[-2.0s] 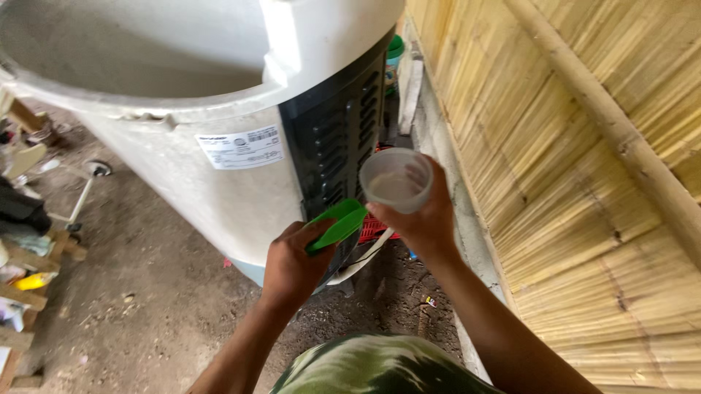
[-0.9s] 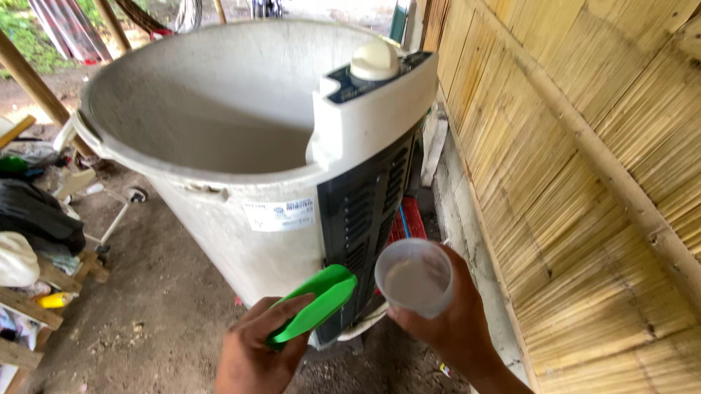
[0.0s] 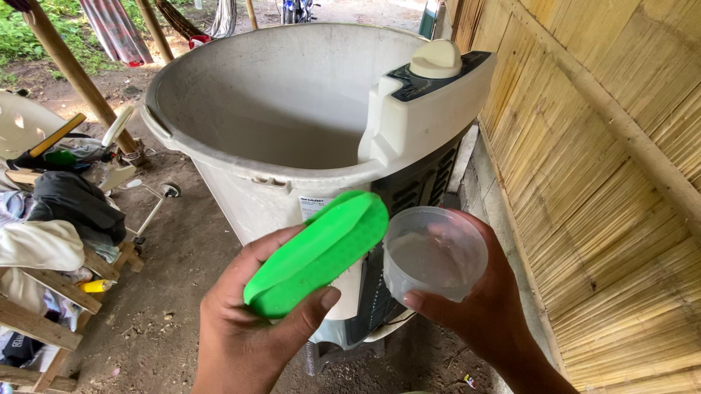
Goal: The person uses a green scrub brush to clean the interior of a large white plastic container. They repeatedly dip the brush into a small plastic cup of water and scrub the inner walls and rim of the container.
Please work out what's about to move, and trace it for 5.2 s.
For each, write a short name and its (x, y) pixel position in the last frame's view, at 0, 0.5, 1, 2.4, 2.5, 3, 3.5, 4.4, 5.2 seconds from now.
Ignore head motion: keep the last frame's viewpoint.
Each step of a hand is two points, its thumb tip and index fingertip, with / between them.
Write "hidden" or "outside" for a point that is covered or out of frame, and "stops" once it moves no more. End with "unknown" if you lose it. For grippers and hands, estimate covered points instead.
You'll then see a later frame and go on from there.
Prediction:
green scrub brush: (317, 254) (288, 216) (257, 198) (263, 150) (259, 160) (277, 153) (235, 207) (272, 213) (301, 210)
small translucent plastic cup: (435, 255) (418, 234) (410, 240) (406, 217) (407, 220) (409, 224) (388, 227) (379, 297) (426, 288)
left hand: (334, 295)/(309, 233) (304, 268)/(279, 194) (267, 238)/(231, 158) (283, 200)/(259, 145) (275, 205)/(259, 145) (310, 190)/(259, 124) (216, 197)/(237, 203) (264, 217)/(279, 212) (306, 223)/(322, 210)
right hand: (409, 299)/(448, 216) (388, 277)/(438, 190) (372, 279)/(437, 200) (375, 258)/(431, 175) (376, 262)/(426, 174) (385, 272)/(416, 186) (362, 278)/(395, 175) (343, 329)/(403, 257) (398, 326)/(446, 251)

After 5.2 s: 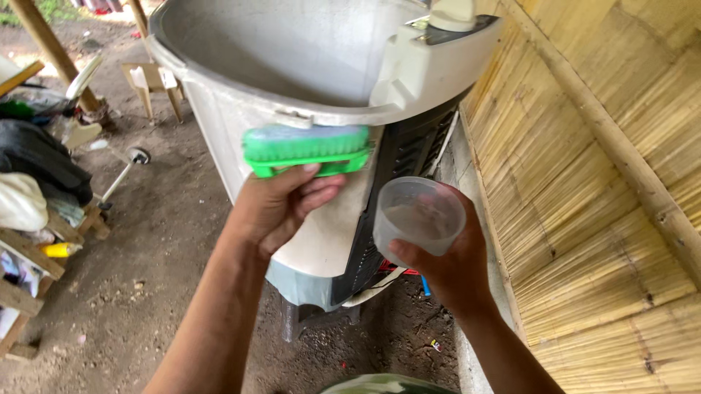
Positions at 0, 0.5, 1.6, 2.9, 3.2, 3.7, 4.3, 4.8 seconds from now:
green scrub brush: (307, 150) (300, 154) (283, 155) (313, 159) (318, 161) (305, 153) (228, 127) (227, 112)
small translucent plastic cup: (418, 219) (413, 211) (404, 216) (398, 218) (396, 219) (376, 208) (356, 197) (343, 199)
left hand: (313, 160)/(325, 152) (305, 163)/(319, 153) (273, 161)/(290, 161) (309, 165)/(324, 165) (313, 166)/(328, 163) (299, 163)/(316, 154) (204, 124)/(225, 124) (201, 110)/(224, 103)
right hand: (396, 248)/(434, 189) (391, 242)/(428, 183) (377, 250)/(419, 186) (368, 249)/(411, 187) (368, 251)/(411, 191) (345, 237)/(387, 177) (323, 229)/(368, 170) (309, 229)/(362, 172)

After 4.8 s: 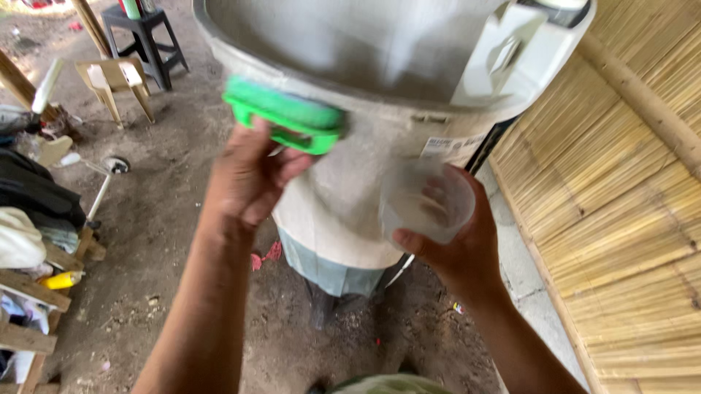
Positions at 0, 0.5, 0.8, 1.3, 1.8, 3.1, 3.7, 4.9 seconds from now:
green scrub brush: (284, 114) (264, 96) (341, 127) (357, 143) (315, 129) (412, 143) (469, 127) (248, 115)
small translucent plastic cup: (427, 202) (409, 207) (429, 211) (442, 235) (432, 239) (522, 213) (525, 215) (369, 212)
left hand: (258, 115)/(277, 104) (236, 93)/(264, 96) (327, 138)/(333, 132) (349, 155)/(358, 153) (305, 141)/(317, 138) (413, 161)/(411, 144) (477, 140)/(476, 129) (231, 119)/(245, 112)
right hand: (402, 240)/(437, 170) (383, 246)/(423, 171) (401, 248)/(444, 175) (409, 267)/(467, 201) (397, 270)/(460, 206) (512, 250)/(526, 179) (510, 252)/(540, 180) (333, 245)/(397, 176)

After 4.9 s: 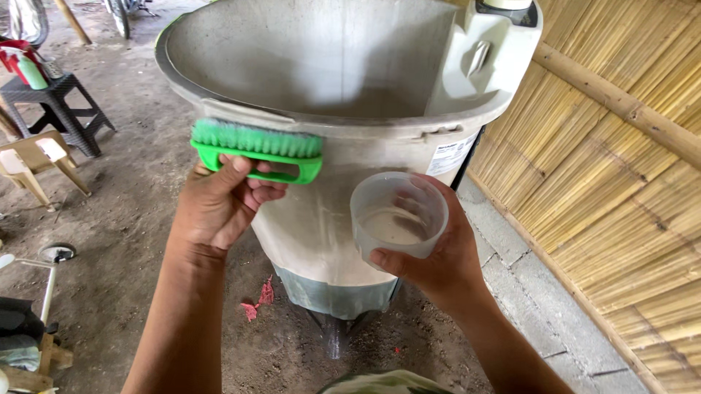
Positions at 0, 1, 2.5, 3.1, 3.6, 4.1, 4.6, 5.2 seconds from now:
green scrub brush: (257, 150) (354, 167) (226, 104) (252, 135) (289, 150) (255, 135) (228, 99) (233, 104)
small translucent plastic cup: (399, 218) (459, 230) (311, 199) (345, 202) (384, 214) (352, 200) (276, 191) (257, 180)
left hand: (243, 158)/(252, 147) (348, 179)/(356, 169) (194, 94)/(221, 98) (222, 126)/(257, 128) (266, 145)/(293, 147) (227, 123)/(258, 124) (201, 78)/(230, 97) (206, 87)/(236, 105)
right hand: (378, 257)/(412, 178) (445, 269)/(470, 188) (279, 228)/(334, 169) (317, 231)/(369, 169) (355, 250)/(411, 182) (319, 232)/(380, 168) (236, 209)/(318, 166) (218, 198)/(297, 154)

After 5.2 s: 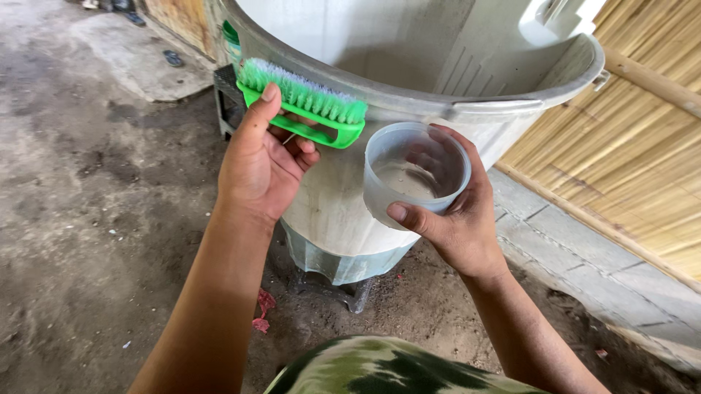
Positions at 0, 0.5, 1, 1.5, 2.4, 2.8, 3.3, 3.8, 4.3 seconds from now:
green scrub brush: (301, 102) (346, 126) (338, 121) (328, 119) (291, 95) (292, 96) (306, 105) (287, 92) (263, 66)
small translucent plastic cup: (416, 173) (456, 169) (458, 166) (440, 170) (379, 175) (384, 171) (398, 170) (368, 159) (318, 148)
left hand: (265, 89)/(291, 102) (323, 120)/(344, 129) (312, 114)/(326, 131) (295, 108)/(321, 117) (253, 74)/(288, 95) (253, 76)/(288, 94) (269, 95)/(307, 106) (249, 71)/(285, 92) (235, 37)/(268, 57)
right hand: (395, 212)/(431, 129) (440, 208)/(465, 129) (442, 205)/(466, 123) (424, 211)/(447, 125) (343, 208)/(406, 132) (352, 206)/(411, 128) (369, 208)/(419, 126) (326, 195)/(399, 121) (272, 175)/(364, 120)

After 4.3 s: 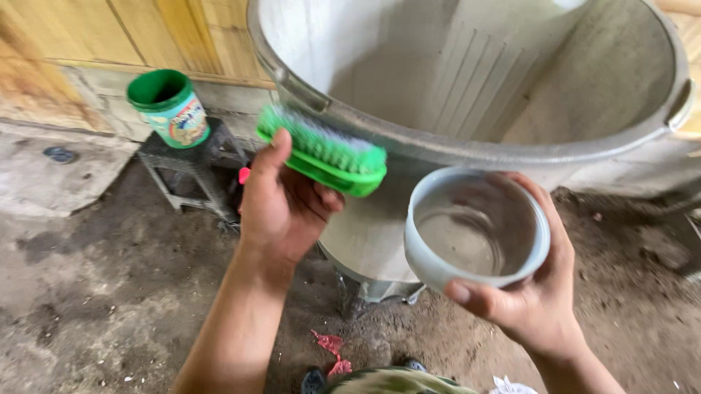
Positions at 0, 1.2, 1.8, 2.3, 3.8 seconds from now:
green scrub brush: (322, 150) (321, 125) (285, 87) (299, 113) (314, 72)
small translucent plastic cup: (475, 230) (445, 221) (378, 217) (392, 218) (309, 189)
left hand: (280, 131)/(318, 136) (281, 115)/(315, 125) (242, 58)/(290, 77) (268, 87)/(306, 103) (282, 41)/(316, 54)
right hand: (454, 288)/(498, 174) (413, 277)/(472, 163) (326, 255)/(421, 171) (341, 260)/(436, 168) (256, 203)/(366, 159)

